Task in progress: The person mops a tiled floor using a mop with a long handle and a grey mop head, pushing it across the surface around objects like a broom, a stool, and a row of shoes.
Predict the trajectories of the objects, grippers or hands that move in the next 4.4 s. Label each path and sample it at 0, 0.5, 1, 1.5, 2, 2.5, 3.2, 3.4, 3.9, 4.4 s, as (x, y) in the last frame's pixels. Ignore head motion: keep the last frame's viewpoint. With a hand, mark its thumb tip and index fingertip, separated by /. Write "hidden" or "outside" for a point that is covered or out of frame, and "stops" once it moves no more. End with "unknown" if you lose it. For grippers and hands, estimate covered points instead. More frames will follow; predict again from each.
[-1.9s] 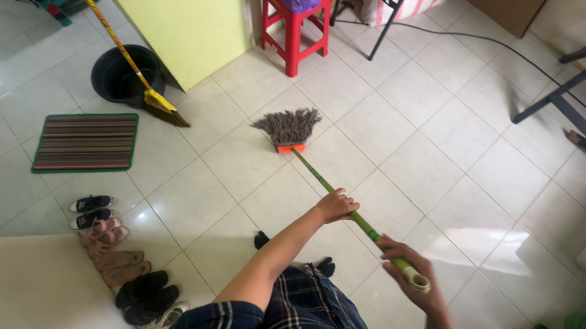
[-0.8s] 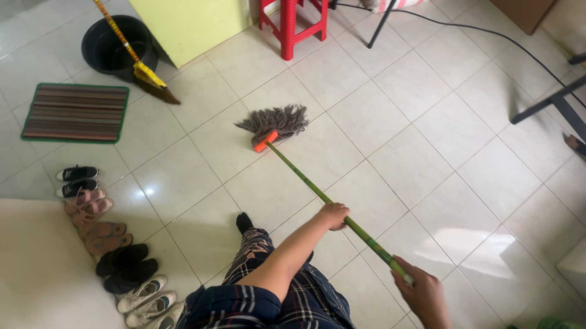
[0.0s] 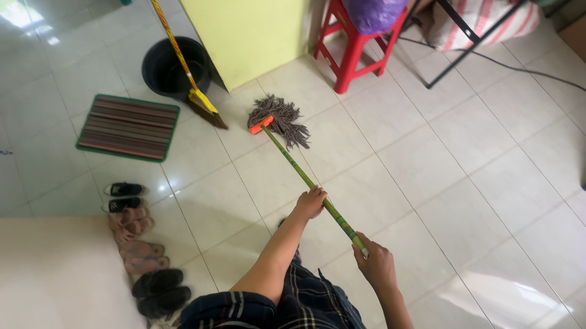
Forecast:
green-handled mop with grey head: (299, 170) (273, 129) (275, 135) (310, 165) (330, 186) (308, 166) (268, 112) (267, 104) (294, 126) (339, 177)
left hand: (323, 205)/(324, 197) (297, 167)/(299, 154) (306, 177)/(310, 163) (340, 202)/(340, 192) (358, 223)/(355, 213) (328, 200)/(329, 189) (289, 149)/(291, 138) (291, 144)/(292, 134) (321, 160)/(320, 151) (376, 208)/(377, 200)
right hand: (355, 247)/(358, 232) (315, 188)/(319, 176) (328, 202)/(329, 187) (396, 255)/(391, 234) (416, 275)/(411, 271) (376, 242)/(368, 239) (311, 161)/(308, 159) (321, 139)/(310, 145) (366, 160)/(353, 176) (492, 236)/(464, 247)

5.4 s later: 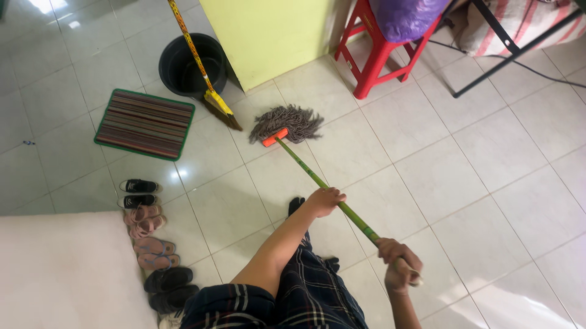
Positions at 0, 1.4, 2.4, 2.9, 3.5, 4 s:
green-handled mop with grey head: (313, 176) (300, 157) (346, 217) (311, 196) (265, 185) (305, 208)
left hand: (336, 205)/(342, 201) (315, 183)/(317, 177) (379, 234)/(378, 226) (343, 207)/(342, 200) (299, 194)/(296, 190) (335, 217)/(333, 210)
right hand: (418, 270)/(390, 261) (354, 219)/(347, 226) (477, 292)/(478, 298) (418, 239)/(419, 245) (349, 204)/(352, 211) (401, 248)/(405, 256)

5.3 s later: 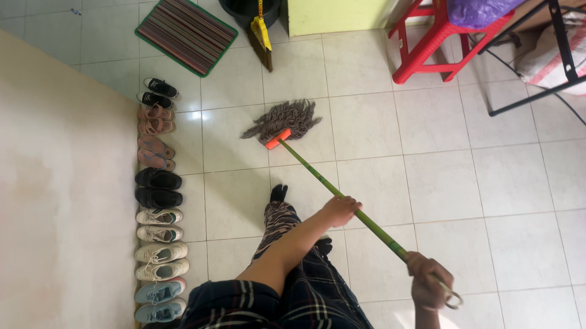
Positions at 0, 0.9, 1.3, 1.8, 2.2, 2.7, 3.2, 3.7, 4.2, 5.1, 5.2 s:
green-handled mop with grey head: (322, 180) (258, 100) (252, 106) (284, 161) (316, 208) (304, 208) (253, 156) (233, 146) (251, 195) outside outside
left hand: (354, 214)/(359, 208) (286, 135)/(287, 123) (278, 140)/(280, 129) (313, 187)/(313, 179) (355, 235)/(352, 225) (346, 238)/(343, 230) (281, 190)/(285, 177) (258, 179)/(263, 167) (276, 227)/(282, 220) outside outside
right hand: (429, 279)/(425, 279) (308, 137)/(305, 144) (292, 149)/(291, 154) (343, 223)/(343, 229) (415, 299)/(406, 302) (406, 306)/(400, 307) (298, 227)/(296, 233) (256, 215)/(254, 221) (270, 302)/(269, 305) outside outside

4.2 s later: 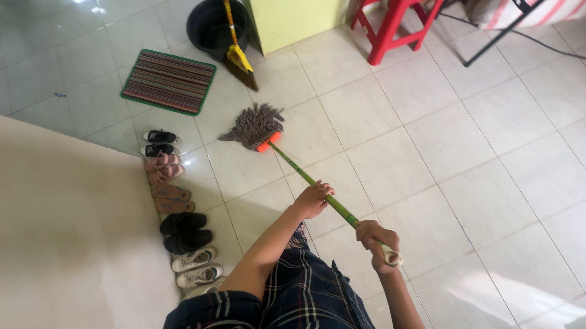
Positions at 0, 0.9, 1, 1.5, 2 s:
green-handled mop with grey head: (303, 174) (390, 282) (390, 289) (351, 286) (335, 250)
left hand: (329, 202)/(332, 194) (404, 312)/(419, 310) (407, 319)/(420, 317) (367, 303)/(380, 291) (304, 294)/(315, 262)
right hand: (371, 244)/(370, 248) outside outside outside (324, 251)/(334, 259)

